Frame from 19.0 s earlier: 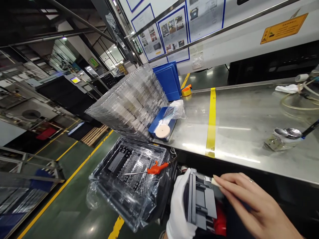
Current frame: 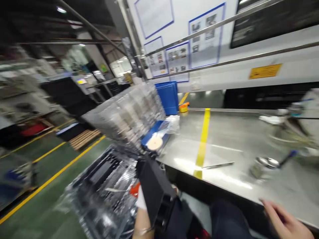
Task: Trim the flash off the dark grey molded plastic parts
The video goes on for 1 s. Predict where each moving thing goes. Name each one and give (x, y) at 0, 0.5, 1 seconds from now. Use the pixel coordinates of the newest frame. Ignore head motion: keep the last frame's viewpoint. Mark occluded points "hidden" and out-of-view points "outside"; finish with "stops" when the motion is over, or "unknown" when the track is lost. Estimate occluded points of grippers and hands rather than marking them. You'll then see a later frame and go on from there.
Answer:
dark grey molded plastic part: hidden (173, 217) outside
blue pen: (288, 158) (266, 178) (221, 219)

